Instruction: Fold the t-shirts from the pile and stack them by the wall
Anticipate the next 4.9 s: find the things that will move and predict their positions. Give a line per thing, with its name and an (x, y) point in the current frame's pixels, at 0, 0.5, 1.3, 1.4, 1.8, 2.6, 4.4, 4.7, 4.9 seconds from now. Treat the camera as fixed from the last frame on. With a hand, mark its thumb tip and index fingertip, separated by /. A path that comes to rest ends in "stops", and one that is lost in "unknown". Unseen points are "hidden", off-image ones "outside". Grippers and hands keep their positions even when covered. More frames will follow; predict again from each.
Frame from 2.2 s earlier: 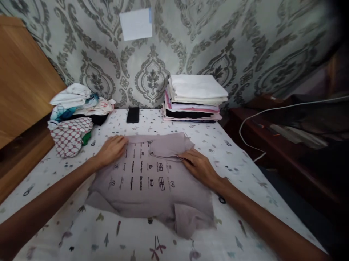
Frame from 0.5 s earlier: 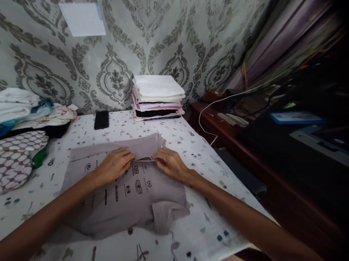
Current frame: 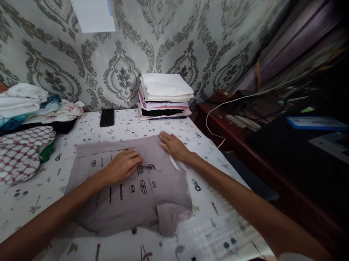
mauve printed t-shirt: (129, 183) (129, 183) (128, 183) (127, 184) (133, 182) (130, 180) (119, 177) (120, 175) (121, 174)
left hand: (138, 162)/(139, 165) (152, 163)/(153, 166) (77, 153)/(81, 154) (76, 155)/(79, 156) (124, 151)/(126, 141) (93, 162)/(86, 149) (83, 188)/(83, 189) (153, 169)/(164, 154) (156, 164)/(159, 161)
right hand: (159, 143)/(156, 135) (162, 146)/(158, 139) (159, 161)/(153, 163) (160, 163)/(154, 165) (140, 143)/(137, 138) (162, 137)/(164, 129) (157, 163)/(163, 165) (160, 167)/(155, 163) (166, 169)/(164, 167)

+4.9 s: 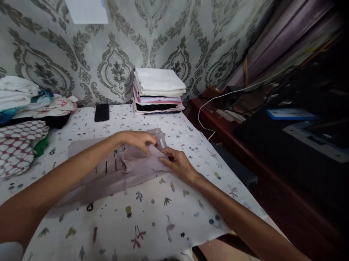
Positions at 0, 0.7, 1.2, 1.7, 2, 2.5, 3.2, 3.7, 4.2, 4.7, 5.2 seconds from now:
left hand: (150, 154)/(153, 152) (150, 137)/(148, 138) (150, 137)/(148, 139) (151, 141)/(153, 140) (160, 169)/(160, 175) (158, 174)/(165, 176) (158, 174)/(163, 176) (157, 173)/(162, 175) (165, 174)/(172, 169) (163, 174)/(179, 170) (161, 174)/(178, 172)
right hand: (160, 158)/(158, 156) (172, 164)/(169, 156) (176, 169)/(172, 160) (178, 166)/(173, 157) (179, 166)/(176, 159) (182, 173)/(177, 159) (192, 170)/(182, 158) (184, 172)/(180, 173) (184, 174)/(182, 174) (185, 176)/(177, 171) (181, 174)/(177, 166)

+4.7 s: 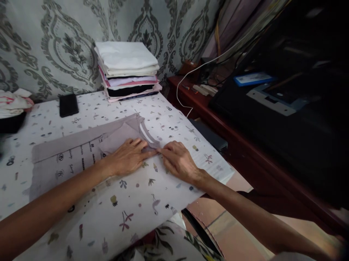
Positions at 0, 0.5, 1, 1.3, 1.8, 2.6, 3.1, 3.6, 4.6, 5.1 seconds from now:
left hand: (144, 157)/(159, 151) (142, 158)/(158, 152) (139, 129)/(140, 118) (139, 129)/(142, 120) (157, 138)/(160, 137) (145, 156)/(149, 154) (144, 154)/(150, 147) (122, 134)/(121, 132) (132, 121)/(135, 116) (132, 123)/(134, 118)
right hand: (164, 155)/(157, 152) (161, 153)/(157, 147) (155, 171)/(150, 151) (172, 161)/(164, 150) (167, 157)/(159, 152) (157, 148)/(157, 150) (160, 149)/(159, 149) (139, 159)/(137, 140) (141, 119)/(137, 114) (138, 116)/(132, 108)

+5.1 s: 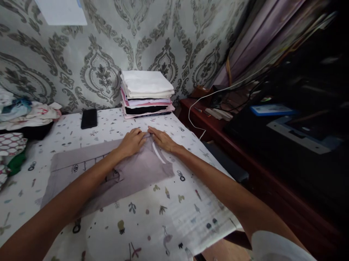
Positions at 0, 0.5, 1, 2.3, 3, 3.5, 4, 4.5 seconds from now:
mauve printed t-shirt: (110, 172) (111, 173) (111, 171) (111, 177) (113, 178) (116, 179) (113, 176) (111, 180)
left hand: (146, 141)/(147, 137) (146, 163)/(141, 168) (145, 158)/(148, 162) (153, 205)/(150, 204) (124, 162)/(130, 167) (132, 147)/(134, 146) (131, 164)/(129, 147) (133, 219)/(138, 222)
right hand: (153, 135)/(147, 127) (150, 137)/(145, 133) (150, 137)/(145, 132) (154, 199)/(147, 197) (158, 166)/(153, 166) (148, 145)/(145, 145) (151, 136)/(156, 128) (168, 189)/(162, 176)

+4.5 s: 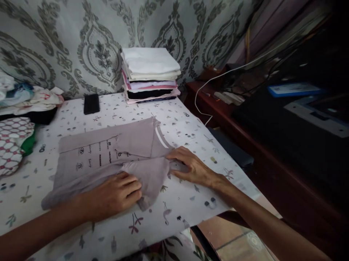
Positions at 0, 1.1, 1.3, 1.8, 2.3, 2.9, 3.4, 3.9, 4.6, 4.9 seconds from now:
mauve printed t-shirt: (115, 161) (115, 154) (115, 153) (114, 154) (114, 155) (115, 152) (110, 158) (111, 157) stops
left hand: (136, 194)/(141, 197) (155, 156)/(158, 152) (156, 160)/(163, 152) (155, 160)/(164, 151) (155, 161)/(165, 152) (140, 169)/(137, 151) (76, 163)/(79, 166) (88, 177)/(83, 172) (58, 178)/(61, 176) (56, 181)/(56, 180)
right hand: (170, 170)/(164, 159) (178, 156)/(172, 144) (180, 155)/(174, 144) (181, 154)/(174, 147) (165, 184)/(162, 161) (129, 145)/(130, 133) (124, 148)/(122, 141) (118, 149)/(114, 142) (116, 151)/(114, 143) (117, 154)/(114, 145)

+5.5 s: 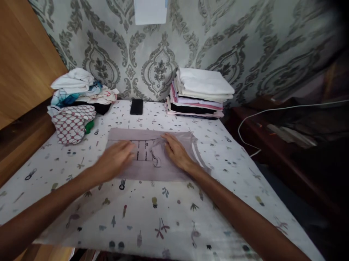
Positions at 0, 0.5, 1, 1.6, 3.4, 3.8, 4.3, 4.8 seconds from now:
mauve printed t-shirt: (153, 155) (151, 155) (150, 155) (151, 154) (126, 152) (121, 154) (122, 153) (125, 155)
left hand: (134, 154)/(136, 149) (165, 163)/(163, 147) (170, 137)/(173, 140) (161, 133)/(165, 133) (122, 140)/(121, 129) (117, 144)/(119, 133) (112, 150)/(110, 132) (133, 148)/(132, 136)
right hand: (165, 144)/(160, 136) (189, 142)/(183, 135) (198, 154)/(202, 156) (189, 142)/(190, 138) (148, 152)/(144, 143) (134, 154)/(129, 149) (130, 163)/(129, 151) (134, 139)/(135, 131)

